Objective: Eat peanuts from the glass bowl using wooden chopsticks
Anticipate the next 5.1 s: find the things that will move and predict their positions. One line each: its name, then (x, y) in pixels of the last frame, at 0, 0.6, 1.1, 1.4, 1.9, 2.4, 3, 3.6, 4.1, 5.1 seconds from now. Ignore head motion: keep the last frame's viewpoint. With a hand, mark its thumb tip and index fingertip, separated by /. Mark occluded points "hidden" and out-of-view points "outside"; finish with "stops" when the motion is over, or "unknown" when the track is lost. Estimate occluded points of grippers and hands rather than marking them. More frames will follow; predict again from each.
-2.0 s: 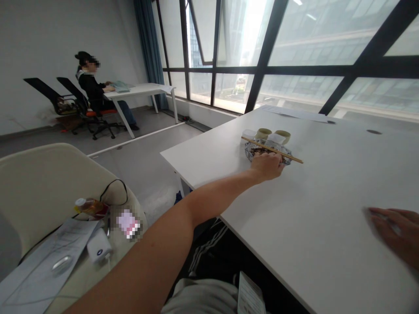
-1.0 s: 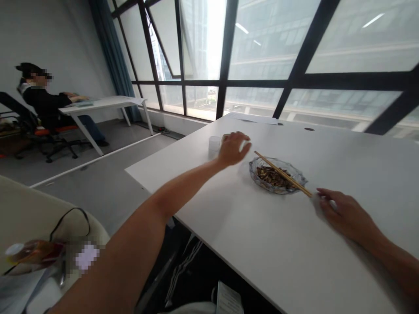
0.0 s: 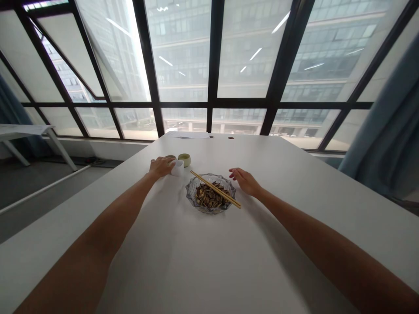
glass bowl of nuts and seeds: (211, 194) (211, 194) (211, 194) (211, 194) (211, 194) (211, 194) (211, 194) (211, 194) (211, 194) (228, 201)
small green ceramic cup: (170, 160) hidden hidden hidden (211, 168) (214, 171) stops
small green ceramic cup: (185, 160) (198, 157) (204, 157) (207, 158) (220, 164) (232, 172) stops
small translucent white cup: (177, 167) (200, 167) (208, 168) (213, 170) (213, 170) (213, 170) (230, 177) (250, 175) (244, 175) (250, 179)
left hand: (174, 162)/(175, 160) (195, 164)/(197, 165) (204, 166)/(205, 167) (206, 166)/(206, 170) (212, 169)/(210, 174) (209, 169)/(213, 171) (210, 173)/(211, 173) (211, 175)/(214, 168) (211, 177)/(213, 174) (206, 187)/(201, 196)
right hand: (233, 170)/(228, 173) (206, 160)/(199, 155) (206, 164)/(201, 159) (210, 165)/(209, 164) (223, 166)/(222, 167) (235, 175)/(232, 174) (239, 184)/(236, 185) (257, 175)/(248, 170) (238, 177)/(235, 175) (241, 184)/(238, 181)

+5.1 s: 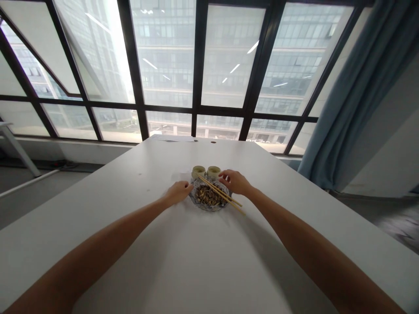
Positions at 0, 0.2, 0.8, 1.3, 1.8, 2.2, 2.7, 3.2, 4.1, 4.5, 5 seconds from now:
pair of wooden chopsticks: (220, 192) (222, 192) (226, 197) (232, 177) (237, 178) (235, 187) (235, 177) (229, 170) (233, 175) (235, 175) (237, 180)
left hand: (191, 185)/(187, 193) (193, 183)/(189, 191) (193, 181)/(187, 190) (194, 184)/(192, 183) (193, 183)/(192, 185) (192, 183)/(191, 186) (184, 176)/(185, 177) (187, 173)/(182, 165) (188, 178)/(181, 167) stops
right hand: (221, 181)/(218, 179) (233, 188)/(218, 185) (229, 211)/(216, 198) (230, 173)/(228, 180) (229, 171)/(230, 182) (229, 179)/(230, 191) (229, 168)/(228, 180) (220, 162)/(222, 174) (227, 166)/(226, 178) (232, 165)/(229, 177) (238, 168)/(234, 179)

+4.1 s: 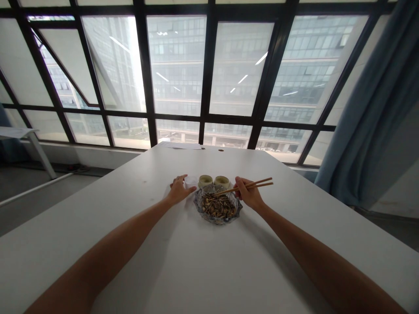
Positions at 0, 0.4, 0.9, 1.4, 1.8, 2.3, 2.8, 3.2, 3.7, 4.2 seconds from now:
pair of wooden chopsticks: (244, 188) (245, 188) (248, 192) (244, 196) (245, 192) (248, 191) (248, 192) (248, 191) (246, 190) (217, 177)
right hand: (237, 177)/(235, 190) (242, 176)/(238, 189) (249, 180)/(244, 191) (237, 184)/(235, 197) (241, 181)/(238, 195) (247, 179)/(241, 192) (252, 179)/(244, 190) (254, 178)/(245, 190) (244, 178)/(236, 189) (211, 170)/(212, 180)

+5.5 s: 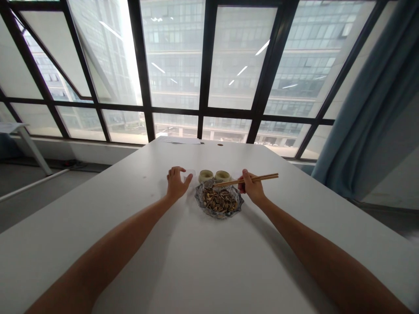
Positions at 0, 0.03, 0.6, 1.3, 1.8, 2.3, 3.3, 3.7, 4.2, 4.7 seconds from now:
pair of wooden chopsticks: (246, 181) (247, 182) (242, 185) (249, 196) (252, 192) (251, 194) (251, 195) (251, 190) stops
left hand: (190, 176)/(186, 173) (191, 176)/(186, 176) (199, 186)/(188, 194) stops
right hand: (244, 170)/(240, 181) (245, 170)/(240, 182) (245, 173)/(239, 184) (244, 186)/(239, 194) (255, 180)/(245, 188) (249, 183)/(241, 193) (244, 184)/(240, 196) (246, 179)/(242, 191) (253, 177)/(245, 187) (249, 180)/(243, 189)

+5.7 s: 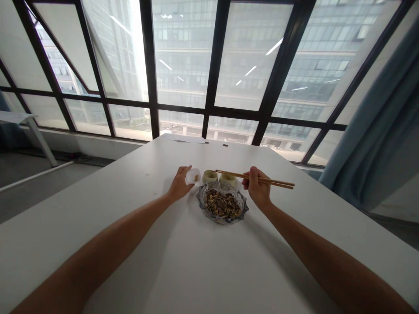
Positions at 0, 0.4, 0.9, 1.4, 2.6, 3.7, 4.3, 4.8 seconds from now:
pair of wooden chopsticks: (254, 179) (251, 177) (258, 182) (252, 191) (254, 192) (259, 188) (263, 187) (264, 186)
left hand: (193, 184)/(192, 166) (194, 183)/(193, 166) (194, 182)/(190, 167) (198, 182)/(192, 183) (205, 191)/(191, 196) stops
right hand: (253, 167)/(244, 177) (246, 167)/(239, 176) (254, 169)/(246, 184) (243, 183)/(240, 194) (251, 177)/(247, 195) (252, 176)/(246, 189) (257, 173)/(251, 189) (257, 173)/(251, 189)

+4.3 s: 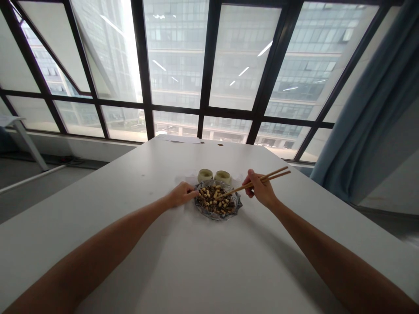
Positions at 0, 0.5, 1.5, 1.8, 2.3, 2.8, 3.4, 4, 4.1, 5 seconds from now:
pair of wooden chopsticks: (255, 183) (256, 182) (251, 186) (252, 183) (247, 186) (246, 186) (248, 183) stops
left hand: (200, 192)/(187, 197) (199, 192)/(186, 197) (200, 191)/(187, 198) (200, 191)/(187, 198) (201, 191)/(187, 198) (201, 192)/(187, 198) (201, 192)/(187, 198) (192, 180)/(183, 164) (191, 181)/(184, 165) (190, 181)/(183, 167)
right hand: (248, 170)/(244, 186) (249, 170)/(244, 185) (238, 177)/(239, 191) (240, 175)/(239, 187) (235, 179)/(238, 192) (234, 181)/(236, 192) (242, 172)/(239, 183) (245, 171)/(239, 183) (245, 171)/(239, 183) (248, 168)/(241, 180)

